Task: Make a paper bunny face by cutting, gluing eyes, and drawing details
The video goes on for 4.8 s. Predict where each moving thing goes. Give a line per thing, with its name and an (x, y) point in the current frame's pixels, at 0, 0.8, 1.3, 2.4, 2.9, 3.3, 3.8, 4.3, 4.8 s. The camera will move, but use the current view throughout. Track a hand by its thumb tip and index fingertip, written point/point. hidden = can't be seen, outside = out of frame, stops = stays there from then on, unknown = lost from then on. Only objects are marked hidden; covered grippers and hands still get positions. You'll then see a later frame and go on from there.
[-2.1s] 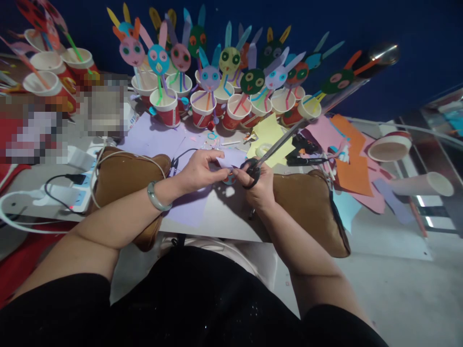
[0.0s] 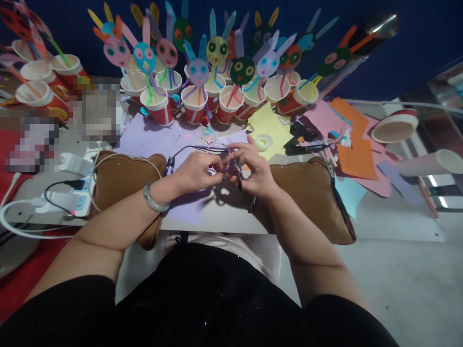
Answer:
black-handled scissors: (238, 166) (253, 149) (259, 143) (226, 161) stops
lavender paper piece: (227, 160) (231, 164) (226, 157) (210, 133) (218, 132) (232, 135) (235, 135) (240, 135) (240, 136)
left hand: (222, 174)/(220, 176) (227, 172)/(224, 170) (222, 151)/(212, 153) (203, 135)/(198, 139) (206, 135)/(195, 139) (210, 137)/(200, 142) (215, 144)/(205, 148) stops
right hand: (219, 182)/(239, 173) (224, 167)/(239, 165) (231, 163)/(246, 162) (229, 183)/(237, 183) (227, 184)/(237, 184) (226, 182)/(235, 184) (213, 179)/(225, 181) stops

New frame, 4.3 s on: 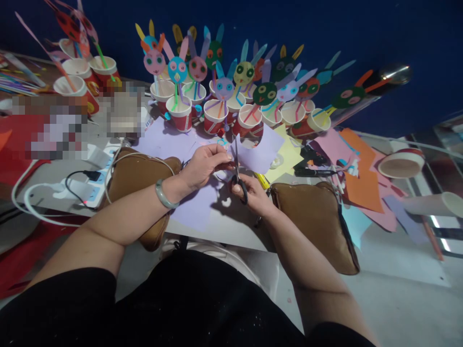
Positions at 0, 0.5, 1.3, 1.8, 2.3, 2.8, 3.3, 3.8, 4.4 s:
black-handled scissors: (237, 171) (239, 171) (240, 171) (241, 171) (242, 173) (243, 175) (244, 178) (246, 184) (248, 188)
lavender paper piece: (259, 151) (258, 153) (263, 155) (265, 157) (268, 164) (263, 169) (259, 171) (255, 175) (252, 179)
left hand: (235, 157)/(224, 159) (235, 158)/(225, 160) (233, 159)/(225, 159) (233, 161)/(226, 162) (233, 163)/(227, 163) (233, 167)/(228, 165) (232, 171)/(229, 169) (229, 177)/(231, 174) (230, 181)/(229, 180)
right hand: (227, 186)/(236, 191) (228, 187)/(237, 191) (235, 189)/(242, 192) (240, 192)/(246, 193) (242, 195)/(250, 195) (245, 198)/(251, 200) (249, 201)/(258, 199) (253, 207)/(259, 203) (253, 207)/(265, 204)

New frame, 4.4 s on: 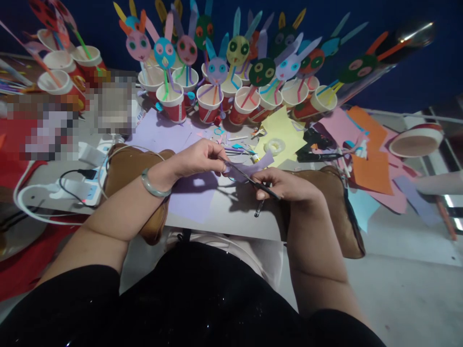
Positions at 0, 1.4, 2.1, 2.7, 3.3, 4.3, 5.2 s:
black-handled scissors: (247, 177) (249, 153) (268, 149) (261, 149) (269, 147) (250, 158) (247, 169)
lavender paper piece: (250, 167) (255, 149) stops
small lavender paper cutout: hidden (227, 148) (236, 162) (237, 167) (236, 163) (234, 159) (230, 153)
left hand: (227, 171)/(227, 170) (230, 157)/(221, 156) (243, 163)/(231, 166) (246, 170)/(233, 167) (245, 166)/(229, 165) (244, 163)/(230, 162) (240, 159)/(224, 157)
right hand: (252, 197)/(266, 193) (247, 164)/(263, 163) (237, 162)/(249, 165) (234, 168)/(250, 166) (239, 159)/(249, 165) (237, 179)/(252, 173) (250, 189)/(261, 184)

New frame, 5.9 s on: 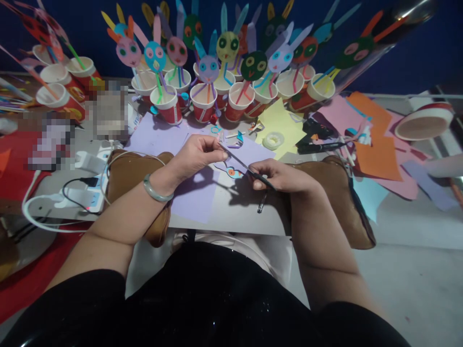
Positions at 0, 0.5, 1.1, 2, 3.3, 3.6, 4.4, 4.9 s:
black-handled scissors: (245, 166) (248, 156) (247, 149) (247, 154) (239, 162) (248, 145) (246, 147) (238, 155)
small lavender paper cutout: (226, 151) (233, 158) (237, 163) (231, 158) (225, 151) (232, 155) (236, 163) (236, 167)
left hand: (235, 158)/(221, 157) (241, 157)/(229, 158) (248, 165)/(232, 165) (235, 159)/(226, 158) (225, 153)/(222, 153) (233, 154)/(226, 156) (241, 163)/(232, 165) (234, 170)/(234, 169)
right hand: (250, 186)/(264, 180) (237, 168)/(247, 166) (232, 165)/(244, 165) (241, 174)/(245, 170) (240, 184)/(251, 181) (240, 165)/(245, 167) (231, 166)/(243, 165) (228, 174)/(242, 172)

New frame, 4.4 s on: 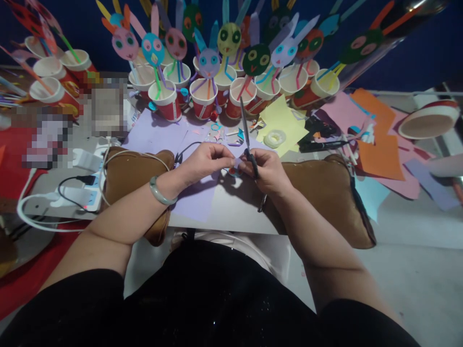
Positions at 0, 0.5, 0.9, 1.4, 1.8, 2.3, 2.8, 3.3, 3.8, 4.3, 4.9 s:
black-handled scissors: (247, 145) (239, 153) (249, 145) (243, 145) (244, 146) (241, 148) (237, 152) (234, 153) (259, 143) (245, 142) (243, 145)
small lavender paper cutout: (237, 162) (236, 166) (236, 166) (235, 161) (234, 166) (235, 164) (227, 145) (225, 144) (226, 144) (236, 156) (237, 161)
left hand: (242, 161)/(232, 164) (234, 169)/(234, 168) (239, 165)/(232, 168) (245, 161)/(232, 163) (239, 168)/(231, 168) (234, 164)/(231, 166) (230, 142)/(220, 148) (227, 142)/(218, 147) (227, 142)/(221, 147) (238, 154)/(231, 159) (238, 157)/(233, 163)
right hand: (231, 165)/(244, 164) (228, 173)/(243, 171) (232, 162)/(243, 167) (229, 165)/(245, 166) (230, 165)/(245, 167) (230, 169)/(243, 169) (235, 174)/(240, 175) (231, 177)/(238, 178) (257, 154)/(249, 169) (230, 160)/(243, 163) (230, 165)/(244, 167)

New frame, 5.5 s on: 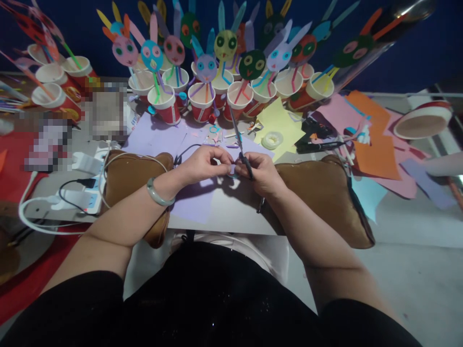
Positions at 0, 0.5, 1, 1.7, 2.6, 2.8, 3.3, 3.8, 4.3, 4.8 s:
black-handled scissors: (240, 148) (250, 145) (234, 159) (238, 167) (237, 163) (237, 164) (254, 142) (245, 145) (238, 152) (250, 146)
small lavender paper cutout: (233, 169) (229, 157) (222, 150) (222, 157) (221, 152) (221, 153) (228, 151) (233, 162) (235, 165) (227, 150)
left hand: (234, 170)/(227, 170) (233, 160)/(222, 161) (224, 153)/(213, 153) (226, 163)/(220, 160) (222, 156)/(216, 157) (222, 156)/(215, 157) (230, 153)/(218, 157) (239, 160)/(229, 166) (236, 167)/(229, 168) (229, 150)/(222, 152)
right hand: (229, 167)/(241, 167) (240, 163)/(245, 167) (236, 182)/(238, 183) (248, 187)/(249, 188) (242, 185)/(245, 184) (242, 186)/(247, 184) (243, 155)/(244, 163) (229, 164)/(243, 167) (226, 168)/(239, 170) (246, 162)/(242, 168)

